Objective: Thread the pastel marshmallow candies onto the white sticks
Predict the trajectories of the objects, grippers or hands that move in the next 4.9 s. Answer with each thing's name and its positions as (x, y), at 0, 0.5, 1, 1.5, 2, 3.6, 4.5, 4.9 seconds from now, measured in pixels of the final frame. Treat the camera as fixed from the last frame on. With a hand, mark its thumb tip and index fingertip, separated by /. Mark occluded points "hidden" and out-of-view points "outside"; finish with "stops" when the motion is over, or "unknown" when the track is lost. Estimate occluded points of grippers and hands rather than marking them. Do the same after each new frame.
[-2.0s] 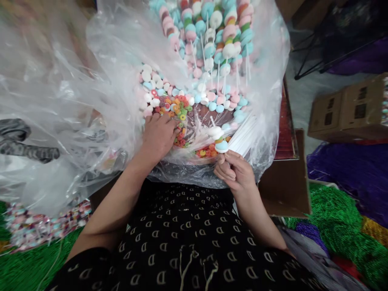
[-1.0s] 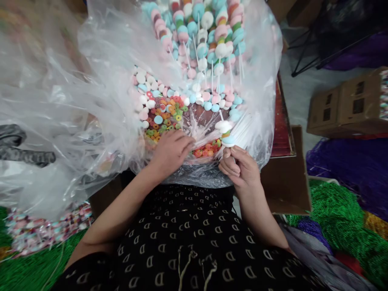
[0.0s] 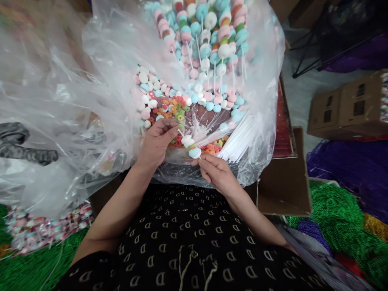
white stick with blue and white candies: (192, 147) (193, 146) (209, 135) (198, 144) (196, 146) (186, 140) (193, 132) (201, 133)
green gummy ring: (178, 129) (184, 132) (205, 120) (192, 130) (188, 133) hidden (189, 120) (197, 122)
yellow-green gummy ring: hidden hidden hidden hidden hidden (178, 127) (187, 117) (195, 118)
left hand: (180, 126)/(174, 126) (184, 132)/(182, 131) (172, 134)/(174, 132) (171, 136)/(173, 136) (172, 134)/(173, 136) (176, 110)/(184, 121) unknown
right hand: (197, 159)/(191, 166) (196, 158)/(192, 166) (209, 147)/(203, 153) (202, 155)/(197, 161) (200, 158)/(195, 165) (193, 159)/(188, 161) (194, 149)/(190, 154) (203, 151)/(198, 156)

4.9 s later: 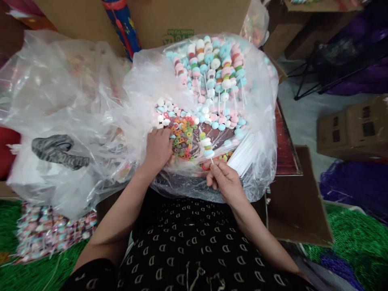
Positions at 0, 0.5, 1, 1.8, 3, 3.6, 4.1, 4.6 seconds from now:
white stick with blue and white candies: (207, 148) (208, 150) (205, 151) (202, 156) (199, 160) (198, 162) (192, 161) (189, 152)
green gummy ring: (204, 138) (204, 139) (200, 139) (195, 144) (192, 150) (192, 151) (191, 150) hidden
yellow-green gummy ring: (202, 135) (202, 136) (198, 137) (193, 141) (190, 147) (191, 149) (190, 148) hidden
white marshmallow: hidden hidden (169, 125) (182, 141) (186, 141) (186, 144) (189, 143) (178, 139)
left hand: (170, 138)/(173, 134) (167, 118)/(164, 124) (170, 127)/(169, 126) (185, 141)/(181, 133) (188, 144)/(186, 137) (188, 147)/(186, 140) (186, 145)/(190, 139) unknown
right hand: (209, 164)/(205, 168) (209, 165)/(203, 169) (207, 166)/(201, 169) (208, 171)/(200, 175) (205, 172)/(198, 176) (202, 176)/(193, 177) (195, 174)/(187, 177) (195, 166)/(191, 169)

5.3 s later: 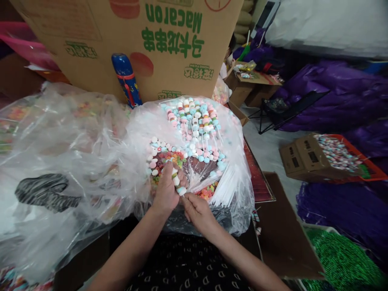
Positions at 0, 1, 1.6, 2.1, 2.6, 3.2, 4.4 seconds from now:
white stick with blue and white candies: (179, 185) (179, 117) stops
white marshmallow: (173, 171) (175, 107) stops
white stick: hidden hidden hidden (207, 187) (207, 193) (198, 188) (201, 170)
white marshmallow: hidden hidden hidden hidden hidden (163, 153) (188, 178)
left hand: (171, 157)/(175, 167) (168, 173)/(169, 171) (169, 173)/(171, 170) (165, 140)/(164, 142) (168, 143)/(166, 144) (167, 153)/(167, 150) (190, 181)/(188, 175)
right hand: (181, 195)/(184, 207) (218, 186)/(214, 188) (221, 187)/(218, 189) (204, 188)/(196, 187) (208, 198)/(202, 194) (198, 191)/(191, 187) (192, 174)/(192, 173)

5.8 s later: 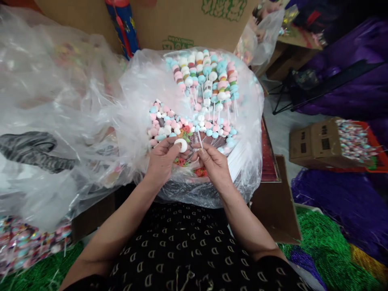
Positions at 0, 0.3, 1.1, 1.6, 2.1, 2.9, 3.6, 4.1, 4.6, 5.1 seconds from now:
white stick: (201, 141) (197, 148) (189, 157) (191, 159) (189, 159) (197, 163) (212, 150) (208, 153) (193, 160) (195, 161)
white marshmallow: (181, 145) (182, 142) (182, 143) (185, 147) (186, 149) (192, 155) (213, 155) (210, 159) (195, 164) (197, 164)
yellow gummy ring: hidden hidden hidden hidden hidden hidden hidden hidden (180, 139) (188, 146)
left hand: (183, 142)/(181, 140) (183, 141)/(181, 136) (183, 143)/(181, 137) (186, 149)/(184, 144) (187, 150)/(186, 145) (192, 159)/(196, 154) (182, 147)/(184, 147) (178, 149)/(184, 148) (185, 141)/(181, 141) (188, 146)/(187, 146)
right hand: (198, 149)/(190, 146) (197, 160)/(186, 151) (194, 165)/(183, 166) (192, 166)/(185, 175) (188, 160)/(179, 168) (197, 170)/(194, 177) (212, 161)/(207, 168) (208, 165)/(203, 171) (195, 172)/(191, 179) (197, 170)/(192, 178)

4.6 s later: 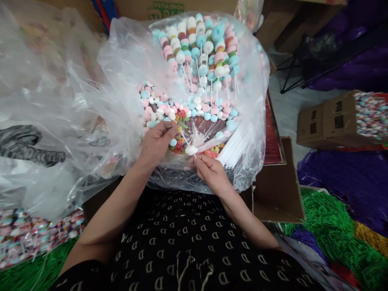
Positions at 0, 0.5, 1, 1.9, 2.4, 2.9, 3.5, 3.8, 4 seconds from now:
white stick: (189, 146) (191, 147) (203, 137) (198, 144) (195, 149) (190, 149) (201, 139) (198, 130) (189, 127)
white marshmallow: (192, 150) (193, 150) (204, 143) (200, 148) (197, 152) (193, 153) (202, 143) (200, 134) (191, 131)
yellow gummy ring: (175, 125) (183, 132) (203, 137) (198, 143) (195, 148) (190, 148) (202, 139) (198, 130) (189, 127)
orange gummy ring: hidden hidden hidden hidden (175, 125) (181, 132) (200, 137) (198, 127) (187, 125)
left hand: (179, 127)/(176, 127) (182, 131)/(183, 132) (182, 139)/(180, 140) (181, 141)/(181, 141) (178, 133)/(176, 131) (184, 132)/(178, 132) (179, 135)/(186, 130) (173, 143)/(174, 139) (173, 145)/(175, 143)
right hand: (191, 158)/(189, 166) (193, 156)/(189, 165) (204, 148)/(201, 157) (201, 156)/(196, 163) (197, 160)/(193, 167) (192, 161)/(190, 169) (201, 151)/(195, 156) (196, 141)/(194, 145) (187, 139)/(187, 143)

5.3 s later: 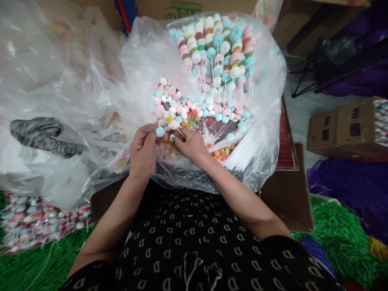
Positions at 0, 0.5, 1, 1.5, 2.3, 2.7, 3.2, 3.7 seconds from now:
white stick: (173, 124) (203, 122) (206, 124) (203, 126) (200, 129) (203, 129) (198, 133) (196, 150)
white marshmallow: (174, 124) (202, 120) (205, 122) (202, 124) (199, 129) (203, 128) (199, 136) (198, 153)
yellow gummy ring: (170, 121) (202, 115) (205, 117) (202, 119) (197, 124) (201, 123) (197, 130) (194, 148)
orange gummy ring: (169, 120) (202, 111) (204, 114) (202, 116) (196, 121) (201, 120) (196, 127) (192, 146)
blue marshmallow: (160, 132) (184, 136) (184, 135) (187, 136) (188, 139) (189, 140) (182, 138) (184, 133)
blue marshmallow piece: (173, 138) (189, 138) (193, 137) (191, 139) (188, 142) (190, 144) (183, 140) (184, 135)
left hand: (156, 127)/(156, 126) (181, 131)/(184, 129) (184, 136)/(184, 130) (182, 135)/(186, 129) (187, 138)/(190, 131) (186, 137)/(191, 131) (186, 135)/(186, 131) (183, 130)/(187, 126)
right hand: (175, 138)/(174, 139) (189, 134)/(192, 137) (190, 136)/(195, 140) (191, 137)/(193, 139) (189, 142)/(190, 140) (192, 141)/(196, 147) (199, 146)/(191, 149) (201, 162)/(193, 166)

